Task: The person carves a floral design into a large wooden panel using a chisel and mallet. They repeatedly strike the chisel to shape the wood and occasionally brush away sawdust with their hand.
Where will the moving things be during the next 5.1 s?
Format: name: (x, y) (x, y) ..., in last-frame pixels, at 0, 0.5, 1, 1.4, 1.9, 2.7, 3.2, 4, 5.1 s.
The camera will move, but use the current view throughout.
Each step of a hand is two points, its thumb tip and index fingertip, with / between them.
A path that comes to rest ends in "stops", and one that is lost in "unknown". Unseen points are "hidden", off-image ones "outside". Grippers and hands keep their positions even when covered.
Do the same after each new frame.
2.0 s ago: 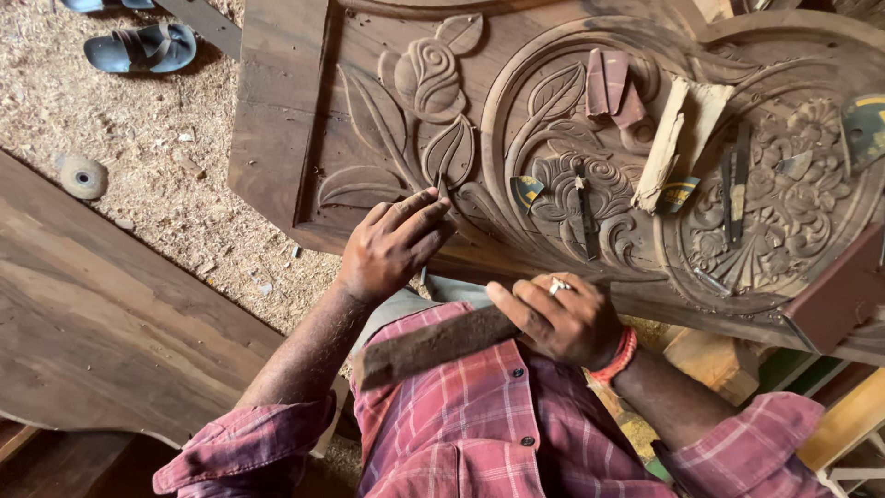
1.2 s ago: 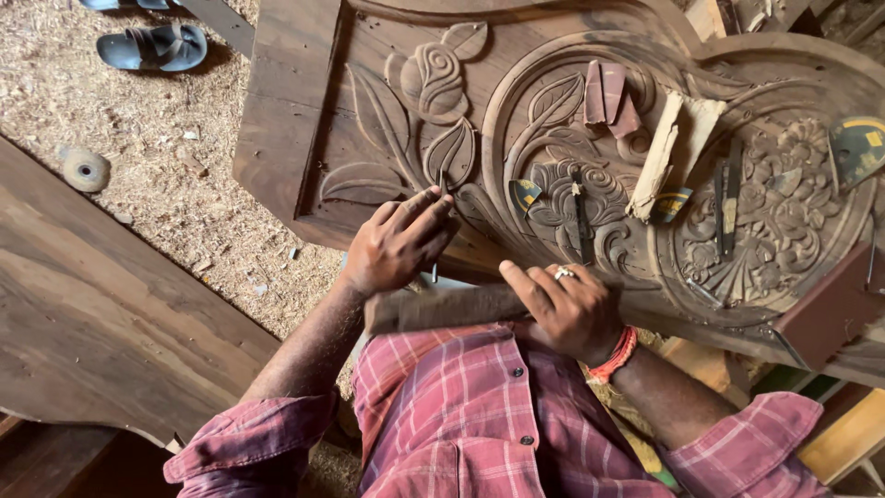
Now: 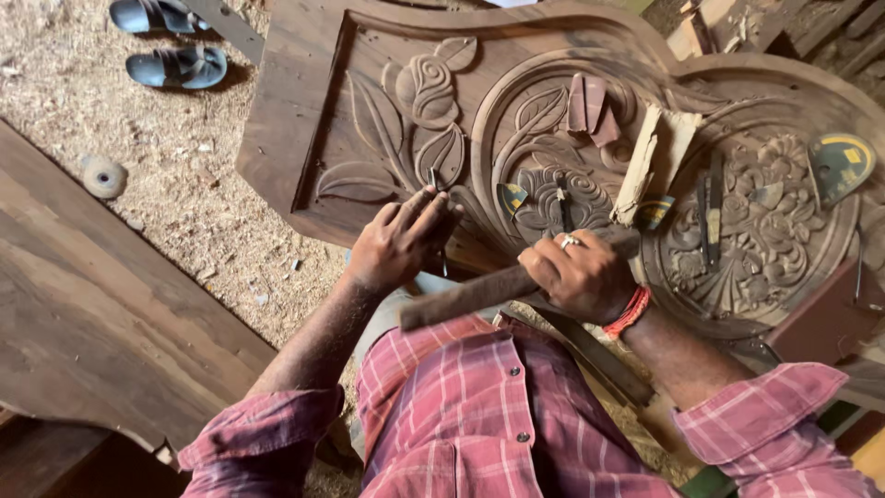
dark wooden mallet stick: (519, 279) (531, 254) (525, 260) (530, 246) (532, 227) (518, 282) (513, 288) (461, 296) (440, 293)
thin steel chisel: (438, 223) (436, 218) (433, 213) (435, 213) (437, 210) (377, 228) (416, 219) (411, 208) (408, 206)
left hand: (438, 234)/(458, 204) (437, 229)/(455, 201) (434, 222)/(452, 195) (438, 222)/(452, 191) (441, 213)/(450, 184) (393, 208)/(401, 201) (412, 226)/(430, 217) (405, 216)/(419, 213) (399, 215)/(421, 215)
right hand: (531, 254)/(531, 248) (546, 234)/(547, 230) (524, 243)/(534, 234) (539, 220)/(536, 218) (540, 202)/(540, 198) (513, 263)/(528, 250) (520, 290)/(539, 257) (479, 282)/(481, 249) (463, 283)/(464, 248)

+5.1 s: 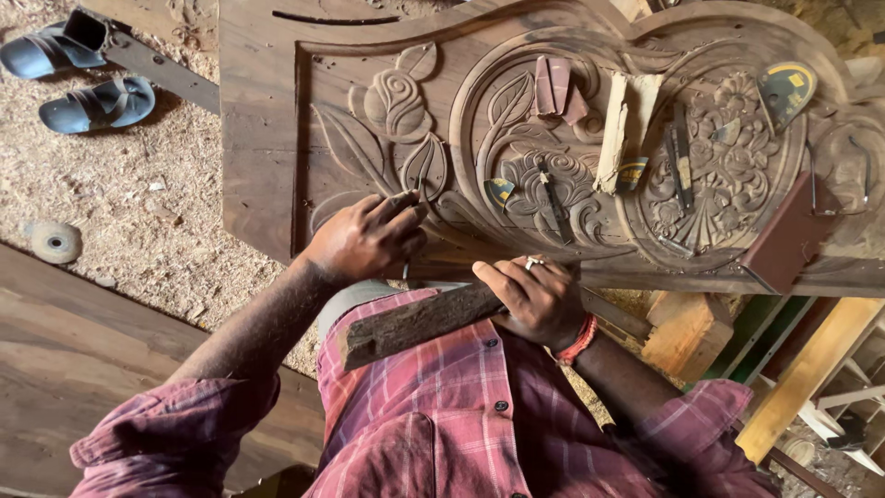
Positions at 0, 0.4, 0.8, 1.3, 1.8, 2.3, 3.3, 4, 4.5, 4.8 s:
dark wooden mallet stick: (462, 307) (456, 289) (460, 300) (469, 284) (486, 264) (492, 256) (494, 206) (478, 277) (456, 288) (456, 291)
thin steel chisel: (412, 230) (411, 233) (414, 230) (415, 225) (410, 220) (405, 218) (397, 206) (371, 226) (383, 207) (387, 211)
left hand: (405, 239)/(426, 236) (405, 240)/(424, 235) (402, 243)/(423, 238) (406, 242)/(423, 233) (411, 240)/(416, 224) (409, 228)/(410, 214) (403, 221)/(407, 190) (372, 211)/(398, 203) (379, 213)/(404, 200) (382, 216)/(408, 205)
right hand: (481, 292)/(477, 259) (495, 292)/(483, 250) (488, 285)/(481, 257) (513, 269)/(493, 245) (513, 247)/(506, 238) (498, 233)/(513, 231) (505, 180)/(502, 181) (499, 254)/(495, 246) (471, 302)/(485, 260) (470, 304)/(485, 260)

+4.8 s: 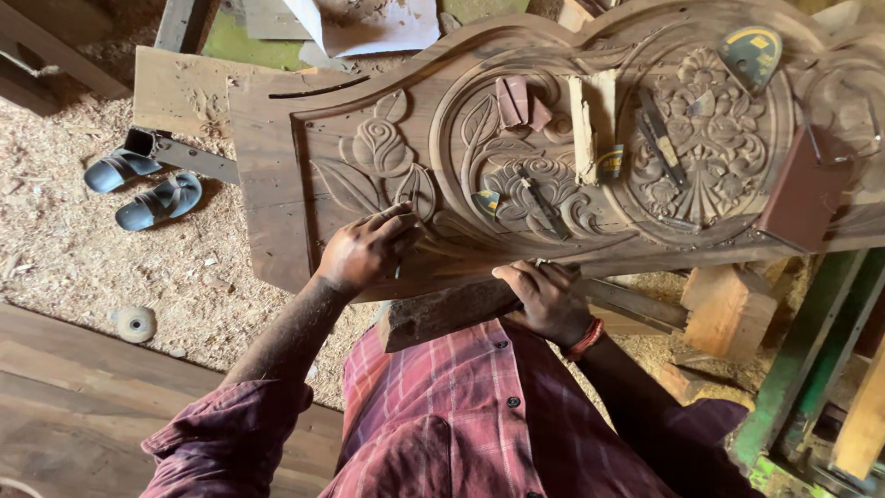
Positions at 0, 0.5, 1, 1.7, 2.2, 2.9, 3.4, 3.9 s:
dark wooden mallet stick: (477, 303) (463, 306) (467, 303) (476, 282) (497, 245) (502, 220) (508, 195) (486, 152)
thin steel chisel: (404, 238) (412, 240) (418, 237) (414, 239) (411, 229) (408, 225) (189, 237) (355, 269)
left hand: (401, 243)/(422, 230) (416, 245)/(421, 223) (413, 248)/(431, 228) (416, 249)/(426, 217) (410, 245)/(421, 214) (411, 239)/(416, 212) (181, 228)/(186, 228) (356, 253)/(350, 246)
right hand: (493, 315)/(499, 269) (479, 289)/(482, 268) (494, 298)/(490, 269) (500, 257)/(494, 247) (497, 225)/(502, 220) (511, 210)/(505, 204) (515, 225)/(537, 202) (484, 203)/(489, 200)

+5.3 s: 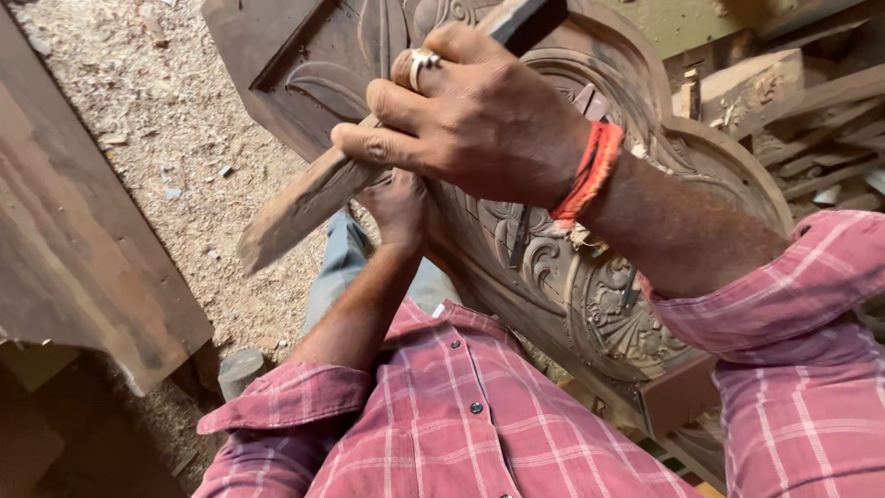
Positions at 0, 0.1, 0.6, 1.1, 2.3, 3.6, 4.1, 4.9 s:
dark wooden mallet stick: (394, 138) (424, 118) (385, 133) (394, 104) (449, 89) (419, 132) (388, 136) (388, 109)
left hand: (410, 151)/(385, 132) (412, 150)/(391, 130) (408, 143)/(401, 139) (411, 136)/(412, 147) (429, 133)/(427, 133) (420, 144)/(408, 134) (409, 139)/(403, 128) (407, 128)/(416, 129)
right hand: (388, 141)/(358, 131) (388, 135)/(370, 115) (383, 130)/(347, 115) (392, 108)/(356, 83) (452, 78)/(416, 51) (398, 145)/(365, 133) (394, 133)/(357, 115) (387, 109)/(347, 80)

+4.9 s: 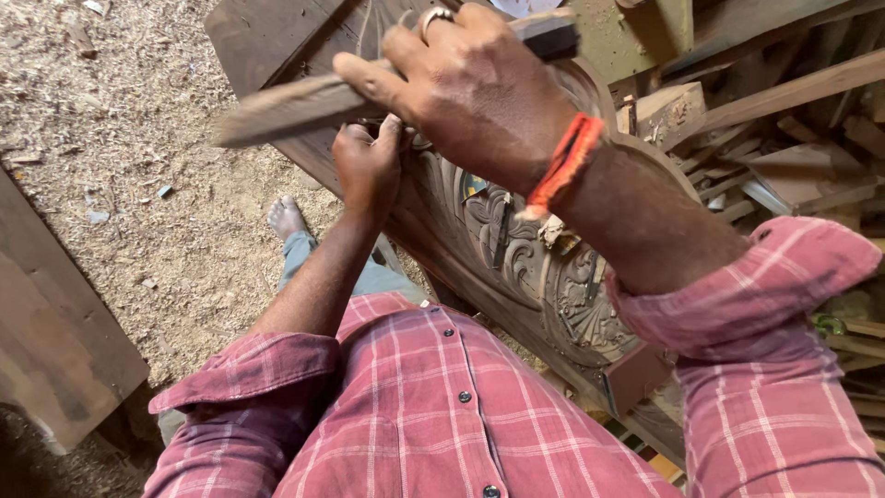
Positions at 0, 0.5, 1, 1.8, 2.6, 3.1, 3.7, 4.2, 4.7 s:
dark wooden mallet stick: (401, 86) (440, 77) (464, 73) (475, 81) (407, 127) (417, 136) (449, 104) (397, 103) (446, 89)
thin steel chisel: (380, 127) hidden hidden (404, 133) hidden hidden hidden hidden hidden
left hand: (397, 118)/(405, 120) (405, 112)/(395, 118) (416, 111)/(411, 101) (403, 126)/(407, 105) (412, 149)/(401, 129) (407, 151)/(390, 126) (401, 130)/(392, 117) (398, 126)/(400, 135) (400, 116)/(402, 116)
right hand: (400, 86)/(361, 54) (443, 74)/(402, 44) (474, 70)/(437, 30) (509, 126)/(494, 37) (435, 115)/(401, 95) (439, 123)/(400, 114) (439, 101)/(414, 86) (422, 107)/(379, 78) (425, 89)/(406, 58)

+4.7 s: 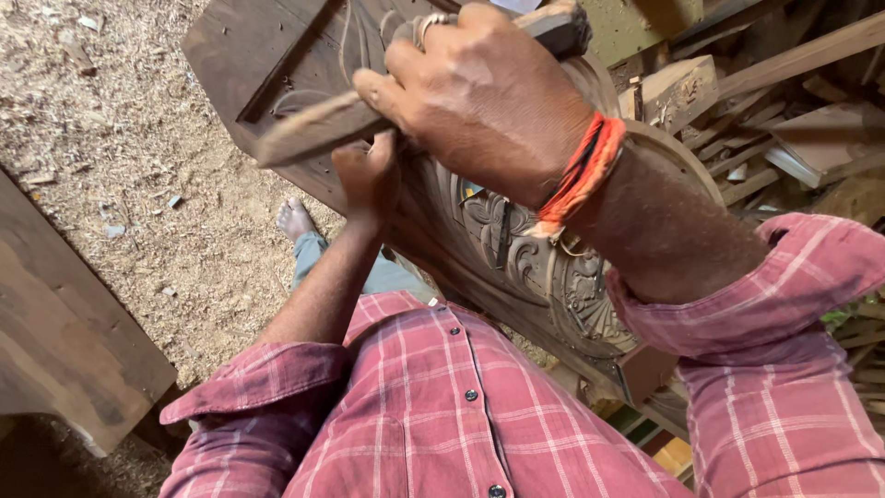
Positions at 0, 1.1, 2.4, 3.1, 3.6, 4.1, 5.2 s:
dark wooden mallet stick: (422, 94) (442, 58) (601, 287) (609, 310) (604, 300) stops
thin steel chisel: hidden (400, 108) (467, 135) (468, 151) stops
dark flat carving chisel: (502, 232) (502, 232) (502, 232) (502, 232) (500, 249) (518, 242) (465, 221)
left hand: (386, 122)/(390, 122) (408, 104)/(403, 112) (416, 124)/(418, 94) (373, 156)/(376, 127) (387, 146)/(393, 112) (394, 145)/(396, 115) (384, 156)/(393, 129)
right hand: (397, 98)/(375, 68) (453, 54)/(437, 29) (596, 308)/(601, 308) (599, 312)/(611, 315) (507, 285)/(526, 274) (529, 249)/(525, 253) (484, 212)/(484, 220)

